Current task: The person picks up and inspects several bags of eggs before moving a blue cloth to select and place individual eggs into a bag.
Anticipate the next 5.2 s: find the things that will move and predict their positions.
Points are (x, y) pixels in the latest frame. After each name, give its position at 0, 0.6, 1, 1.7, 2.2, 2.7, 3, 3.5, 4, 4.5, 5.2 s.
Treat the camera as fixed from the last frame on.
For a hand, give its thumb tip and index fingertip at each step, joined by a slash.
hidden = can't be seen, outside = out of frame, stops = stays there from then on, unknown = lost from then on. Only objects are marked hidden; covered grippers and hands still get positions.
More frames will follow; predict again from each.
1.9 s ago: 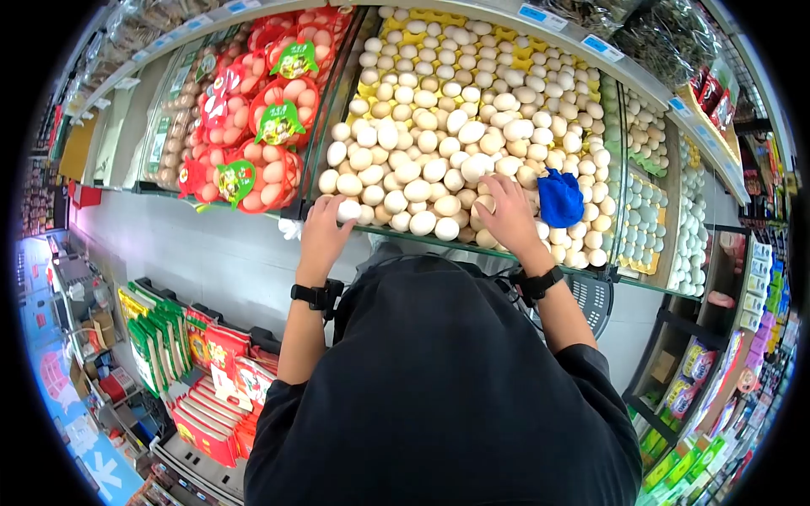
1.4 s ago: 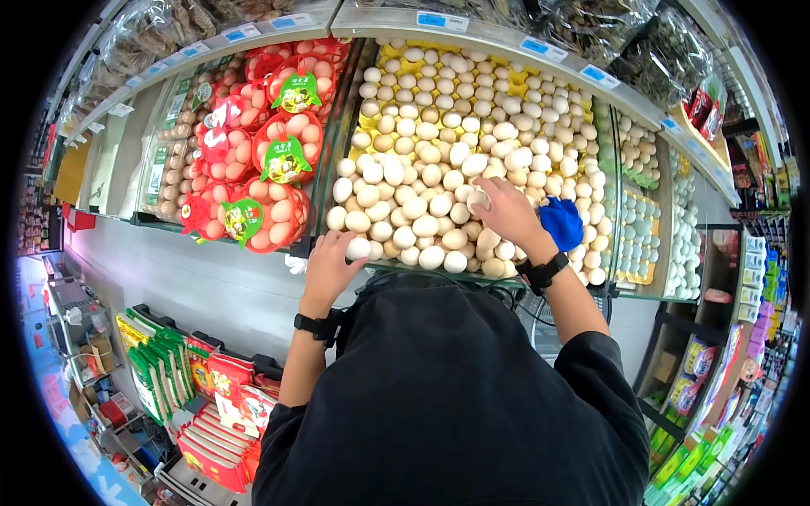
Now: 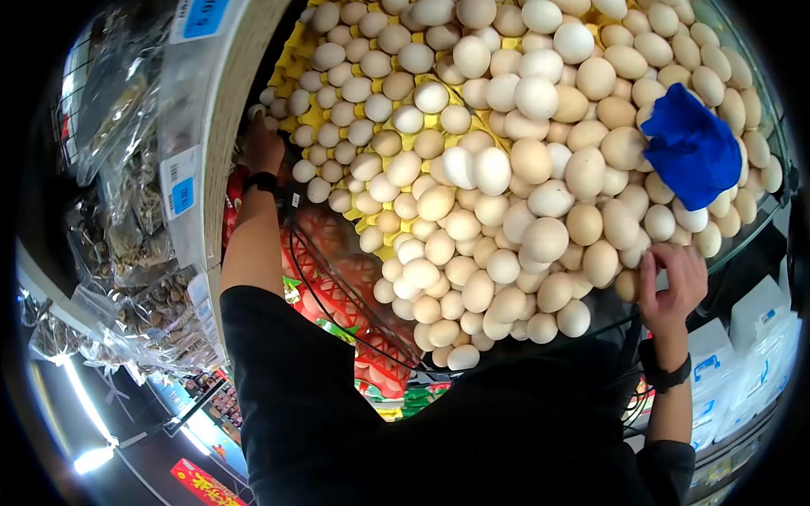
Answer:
left hand: (272, 126)/(263, 106) (270, 132)/(263, 116) (310, 119)/(299, 103) (269, 112)/(259, 104) (265, 120)/(257, 100) (294, 119)/(286, 117) (298, 116)/(290, 115) (337, 14)/(321, 4) (291, 43)/(277, 41) (313, 46)/(304, 42) (311, 41)/(294, 34)

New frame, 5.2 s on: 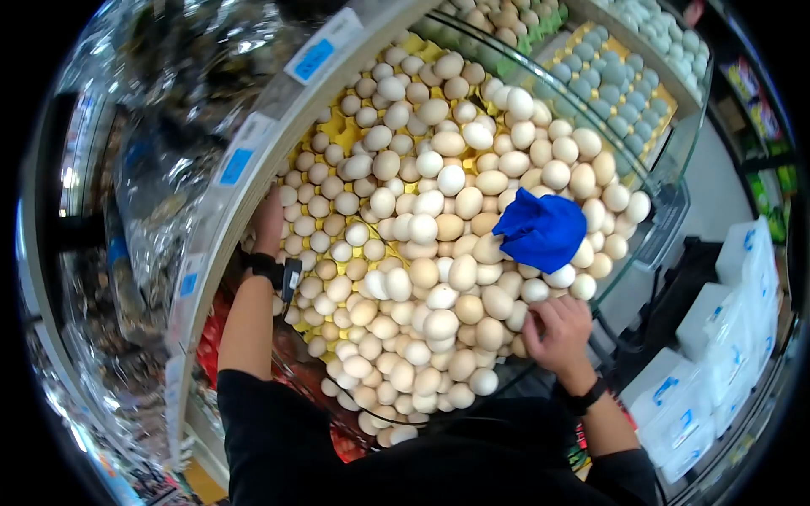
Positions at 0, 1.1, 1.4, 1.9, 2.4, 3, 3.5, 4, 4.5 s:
white egg: hidden hidden hidden hidden hidden (370, 142) (344, 130) (350, 133) hidden
left hand: (275, 183)/(262, 173) (340, 460)/(326, 457) (360, 465)/(355, 464) (384, 456)/(400, 465) (395, 489)/(412, 494) (404, 473)/(420, 480) (419, 472)/(435, 478) (423, 472)/(437, 478) (417, 469)/(432, 475)
right hand: (533, 313)/(537, 310) (393, 80)/(386, 61) (386, 89)/(385, 70) (357, 105)/(350, 78) (336, 130)/(322, 109) (367, 142)/(348, 135) (349, 138)/(329, 134) (346, 143)/(341, 130) (350, 184)/(339, 161)

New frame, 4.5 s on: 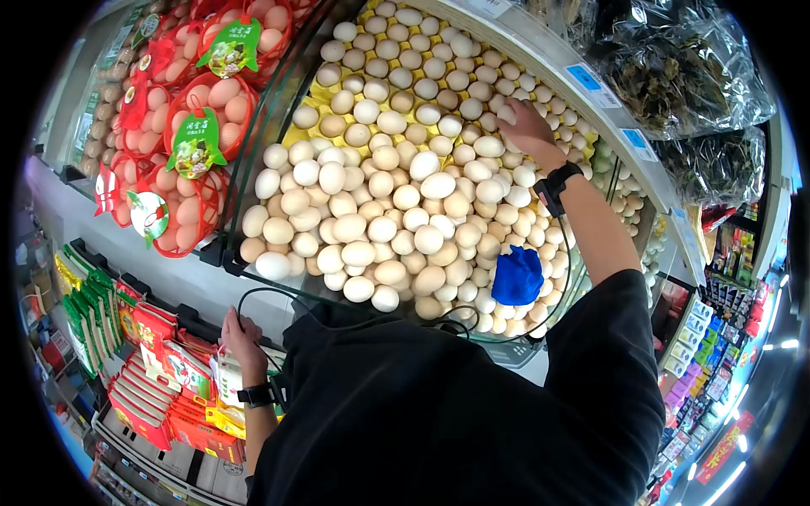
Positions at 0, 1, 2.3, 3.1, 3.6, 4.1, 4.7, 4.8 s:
white egg: (506, 114) (375, 97) (291, 116) (289, 114) (290, 112) (290, 119) (224, 272) (226, 274)
left hand: (229, 304)/(238, 323) (263, 299)/(267, 316) (228, 308)/(239, 324) (232, 309)/(242, 326) (220, 304)/(228, 315) (193, 289)/(192, 271) (210, 232)/(228, 232) (211, 230)/(229, 231)
right hand: (498, 116)/(509, 100) (373, 105)/(374, 81) (301, 125)/(297, 106) (283, 126)/(301, 114) (283, 124)/(301, 110) (280, 131)/(297, 126) (269, 179)/(274, 158) (289, 160)/(288, 141)

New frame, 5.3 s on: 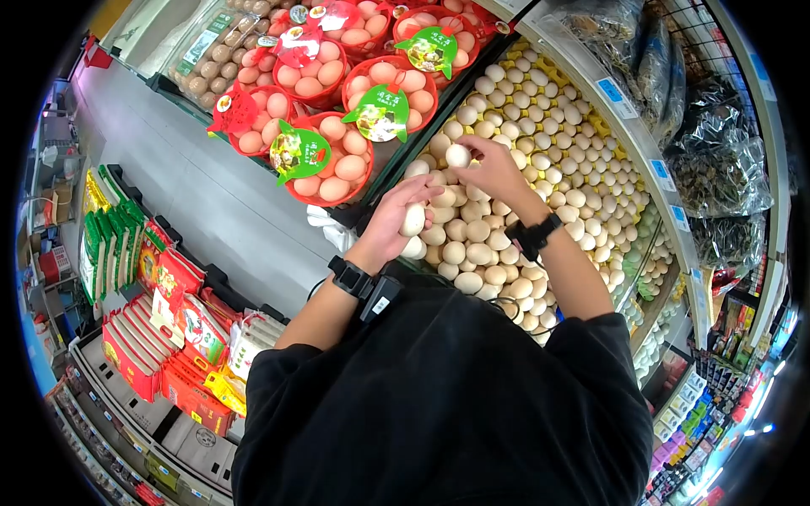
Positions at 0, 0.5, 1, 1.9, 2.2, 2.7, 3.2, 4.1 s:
white egg: (413, 219) (385, 238) (346, 252) (351, 255) (352, 256) (364, 257) (365, 268) (373, 283)
white egg: (458, 156) (402, 206) (353, 216) (359, 219) (361, 220) (373, 223) (376, 234) (388, 251)
cream egg: hidden hidden hidden hidden hidden (475, 178) (478, 171) (542, 249)
left hand: (419, 176)/(436, 179) (389, 183)/(417, 191) (331, 196)/(362, 193) unknown
right hand: (454, 172)/(456, 146) (450, 151)/(445, 137) (445, 148)/(430, 135) (448, 149)/(439, 139) (464, 159)/(460, 146) (477, 202)/(474, 177) (479, 202)/(478, 185) (535, 253)/(536, 238)

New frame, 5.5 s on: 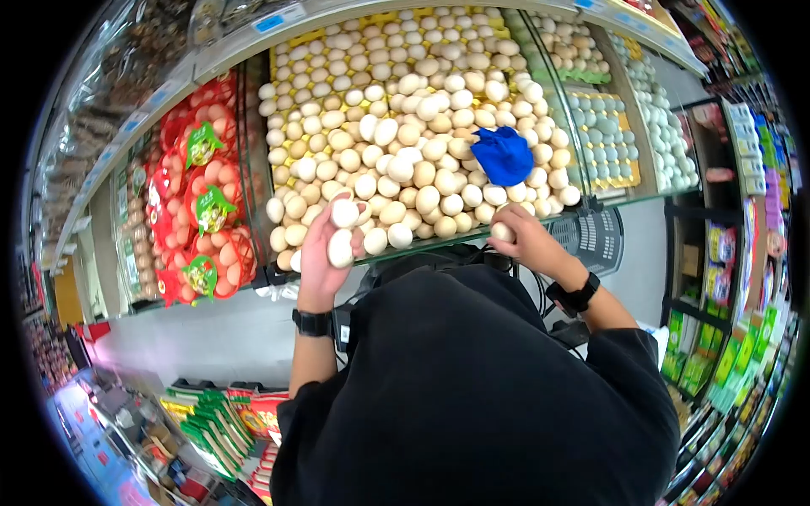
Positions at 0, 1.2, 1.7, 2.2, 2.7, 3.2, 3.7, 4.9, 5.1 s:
white egg: (340, 248) hidden hidden hidden (414, 167) (417, 183) (371, 185) (328, 190) (335, 189)
white egg: (344, 213) hidden hidden hidden (420, 128) (436, 144) (494, 76) hidden hidden
left hand: (324, 204)/(345, 193) (308, 183)/(321, 175) unknown
right hand: (491, 239)/(495, 221) (496, 38)/(492, 32) unknown

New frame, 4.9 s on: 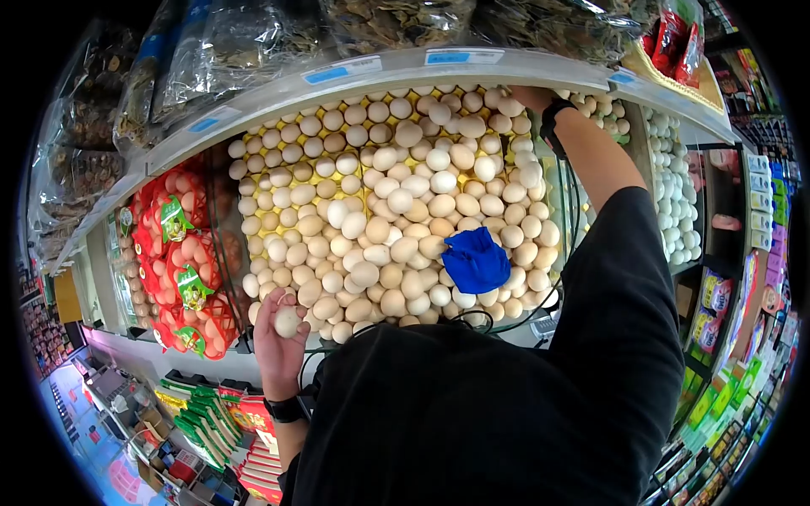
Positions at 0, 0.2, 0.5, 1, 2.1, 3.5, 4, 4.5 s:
white egg: (287, 321) (294, 320) (298, 325) (311, 329) (303, 343) stops
large cream egg: hidden hidden hidden (500, 141) (297, 311) (291, 321) stops
cream egg: hidden hidden hidden hidden (482, 166) (469, 167) (532, 137) (517, 136)
left hand: (264, 296)/(278, 288) (271, 295)/(286, 288) (274, 301)/(290, 293) (294, 302)/(307, 294) (274, 304)/(305, 293) (268, 313)/(298, 299) stops
right hand: (501, 69)/(503, 62) (501, 106)/(501, 96) (503, 113)/(499, 87) (499, 149)/(499, 125) (474, 170)/(477, 145) (474, 171)/(472, 154) (528, 113)/(522, 124) (512, 140)/(514, 120)

